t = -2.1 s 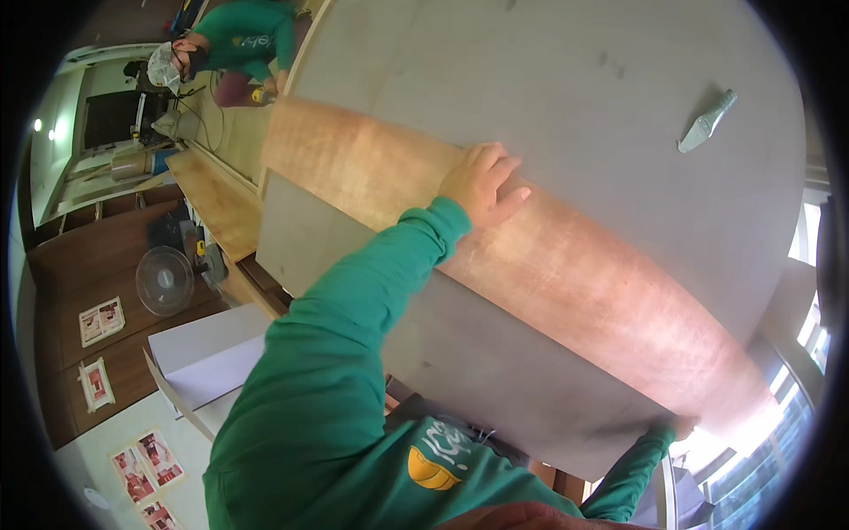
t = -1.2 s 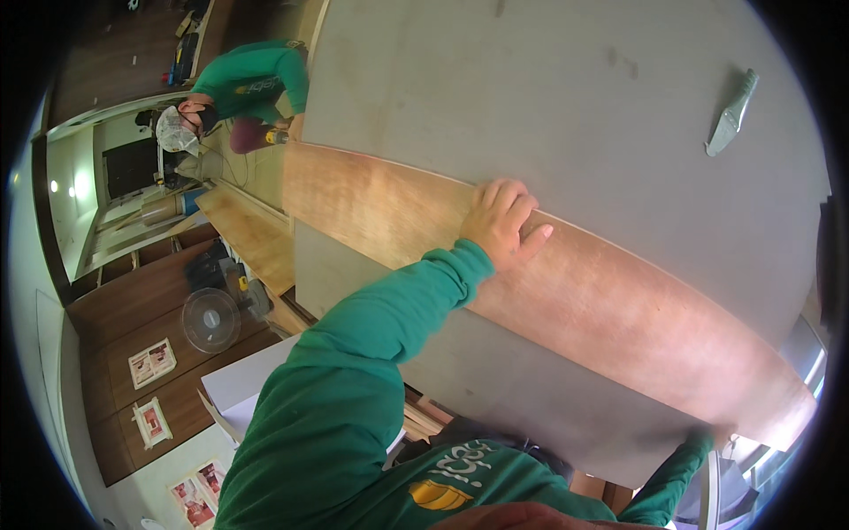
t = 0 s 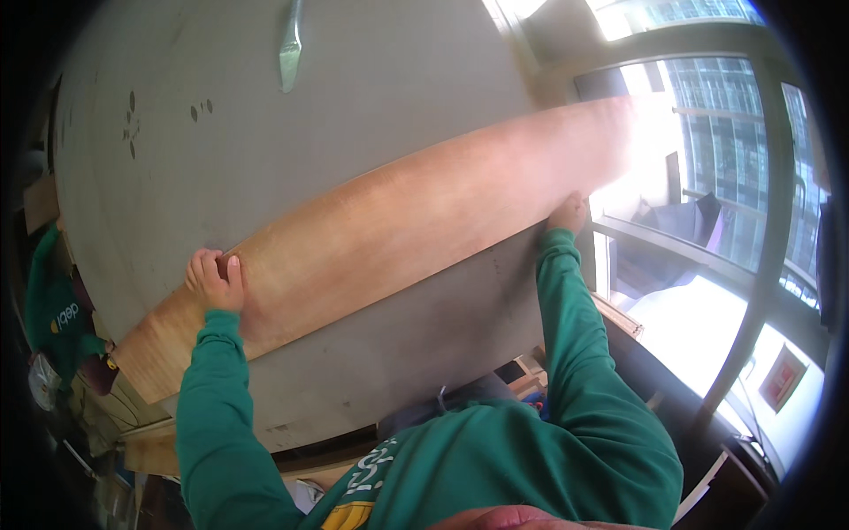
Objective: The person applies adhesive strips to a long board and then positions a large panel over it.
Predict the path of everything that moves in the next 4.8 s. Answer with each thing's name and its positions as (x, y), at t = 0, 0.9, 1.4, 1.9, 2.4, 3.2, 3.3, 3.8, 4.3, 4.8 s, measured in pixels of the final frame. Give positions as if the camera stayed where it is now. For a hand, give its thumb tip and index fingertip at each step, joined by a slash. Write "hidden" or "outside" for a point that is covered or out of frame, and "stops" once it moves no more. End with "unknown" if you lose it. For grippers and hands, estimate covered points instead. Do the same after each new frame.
long plywood strip: (385, 228) (308, 266) (386, 222) (388, 230) (337, 266) (269, 291) stops
metal utility knife: (292, 42) (292, 42) (292, 42) (292, 42) (292, 42) (292, 42) (292, 42) (285, 44) (166, 239) (152, 296)
yellow pencil: hidden hidden hidden hidden (582, 208) (315, 21) (318, 15) (275, 41) stops
left hand: (233, 259)/(219, 252) (232, 258)/(219, 257) (241, 249)/(229, 241) (242, 257)/(209, 259) (258, 252)/(209, 274) (261, 253)/(209, 272) (261, 253)/(209, 272) (263, 250)/(213, 269) (263, 251)/(212, 270) (270, 258)/(221, 264)
right hand: (580, 193)/(571, 197) (559, 186)/(565, 184) (560, 183)/(567, 183) (568, 183)/(562, 187) (575, 202)/(580, 191) (338, 43)/(358, 38) (340, 35)/(360, 29) (318, 9)/(286, 15) (178, 238)/(175, 229) (162, 287)/(164, 284)

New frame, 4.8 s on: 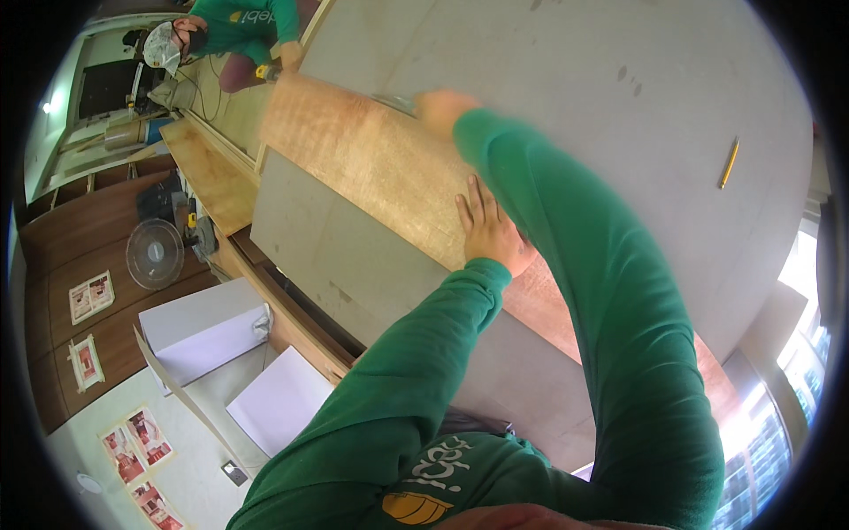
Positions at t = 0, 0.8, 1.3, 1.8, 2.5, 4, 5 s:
metal utility knife: (405, 105) (408, 114) (597, 232) (503, 135) (400, 107) (399, 104) (587, 221)
right hand: (424, 113)/(422, 111) (426, 128)/(424, 125) (610, 255)/(606, 233) (503, 139)/(505, 131) (407, 112)/(410, 112) (413, 110)/(412, 111) (601, 240)/(596, 231)

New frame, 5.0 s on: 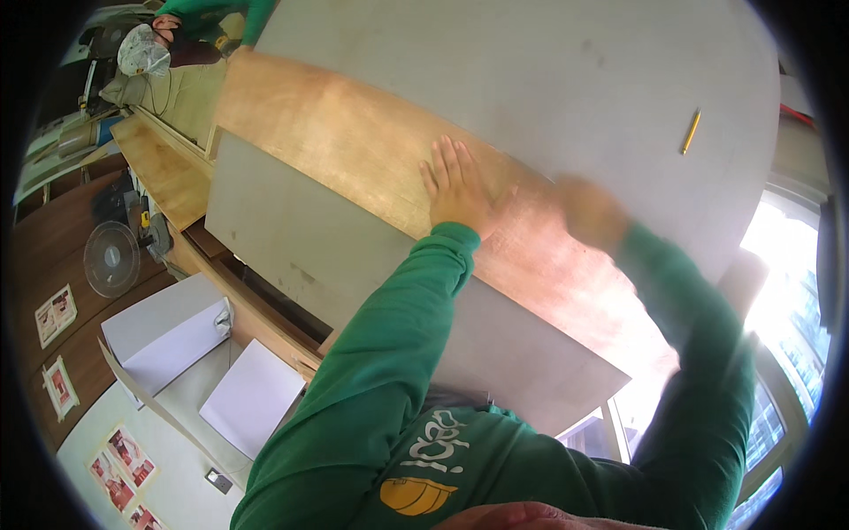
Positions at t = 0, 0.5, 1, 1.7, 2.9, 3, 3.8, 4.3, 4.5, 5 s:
metal utility knife: (553, 184) (401, 82) (363, 75) (405, 97) (364, 77) (362, 78) (571, 197) (626, 282) (618, 299) (609, 287)
left hand: (510, 189)/(457, 143) (505, 190)/(456, 142) (496, 193)/(466, 148) (505, 191)/(459, 144) (492, 194)/(465, 148) (490, 194)/(463, 148) (508, 188)/(456, 141) (507, 184)/(455, 139) (507, 181)/(458, 135) (531, 227)/(492, 164)
right hand: (568, 203)/(562, 194) (404, 88)/(400, 82) (380, 83)/(380, 84) (422, 115)/(420, 111) (379, 84)/(374, 85) (377, 86)/(372, 87) (589, 217)/(575, 198) (614, 305)/(625, 305) (603, 321)/(616, 315) (593, 314)/(608, 300)

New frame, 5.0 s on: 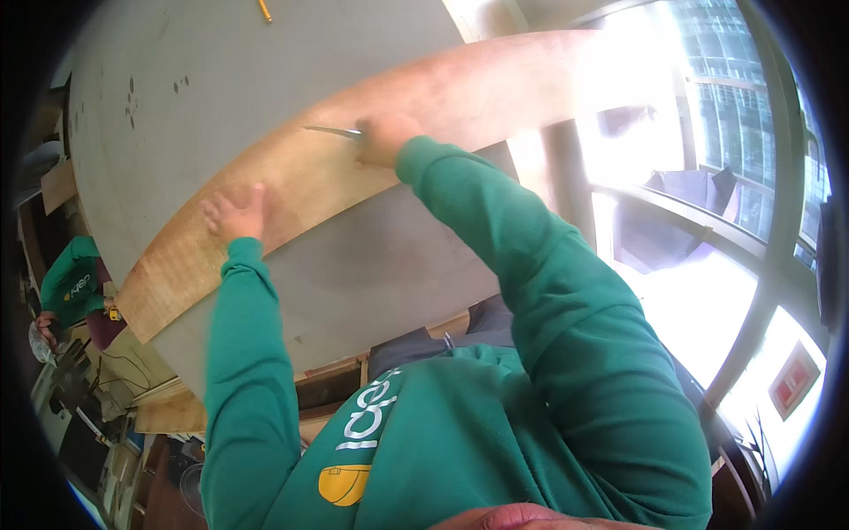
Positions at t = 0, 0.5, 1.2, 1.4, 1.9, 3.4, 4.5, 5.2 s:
metal utility knife: (342, 132) (350, 115) (356, 109) (357, 117) (359, 124) (231, 139) (411, 46) (230, 165)
left hand: (261, 187)/(207, 197) (312, 170)/(287, 183) (323, 169)/(287, 181) (322, 169)/(260, 187) (264, 150)/(241, 199) (274, 146)/(241, 184) stops
right hand: (361, 160)/(365, 136) (362, 147)/(364, 131) (363, 139)/(373, 136) (364, 142)/(375, 138) (369, 145)/(381, 137) (237, 128)/(248, 132) (420, 36)/(411, 39) (237, 159)/(256, 157)

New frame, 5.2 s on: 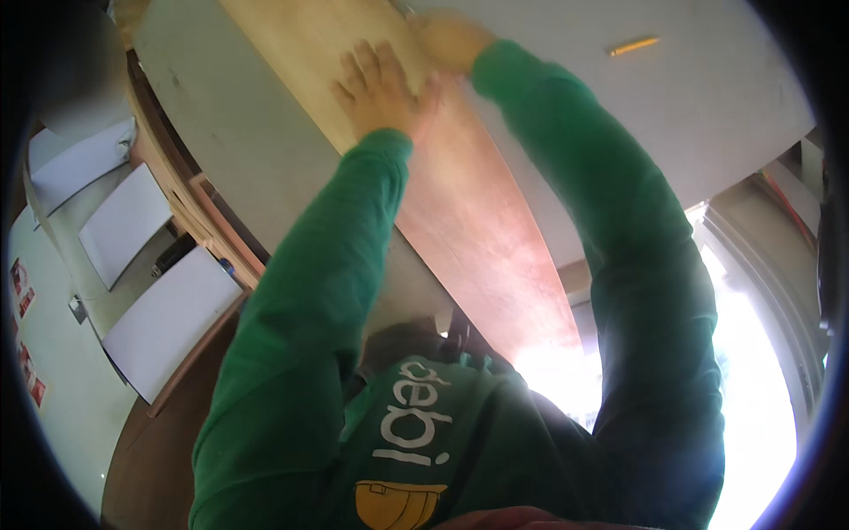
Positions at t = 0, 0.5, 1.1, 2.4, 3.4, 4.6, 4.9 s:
metal utility knife: (405, 12) (539, 216) (562, 279) outside (531, 192) outside outside
right hand: (413, 23)/(419, 42) (541, 231)/(550, 231) (567, 293)/(574, 294) outside (542, 217)/(536, 195) outside outside

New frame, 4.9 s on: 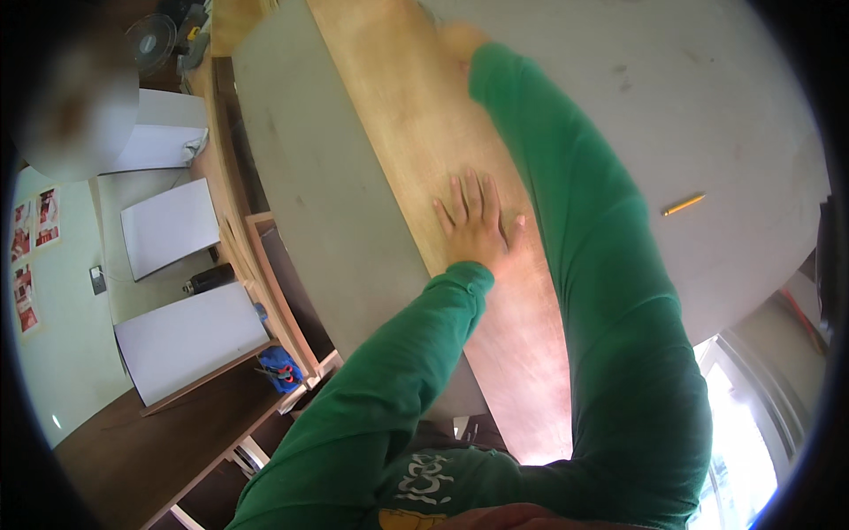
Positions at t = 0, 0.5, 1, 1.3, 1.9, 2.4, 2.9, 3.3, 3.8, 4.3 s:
metal utility knife: (435, 23) (526, 185) (590, 345) (552, 228) (574, 372) (572, 311) (575, 359) (583, 387) (565, 295) (579, 408)
right hand: (429, 38)/(434, 42) (530, 211)/(532, 207) (591, 357)/(594, 350) (562, 243)/(557, 230) (580, 384)/(584, 365) (578, 326)/(575, 306) (579, 371)/(580, 353) (591, 402)/(593, 384) (570, 322)/(566, 309) (588, 420)/(590, 405)

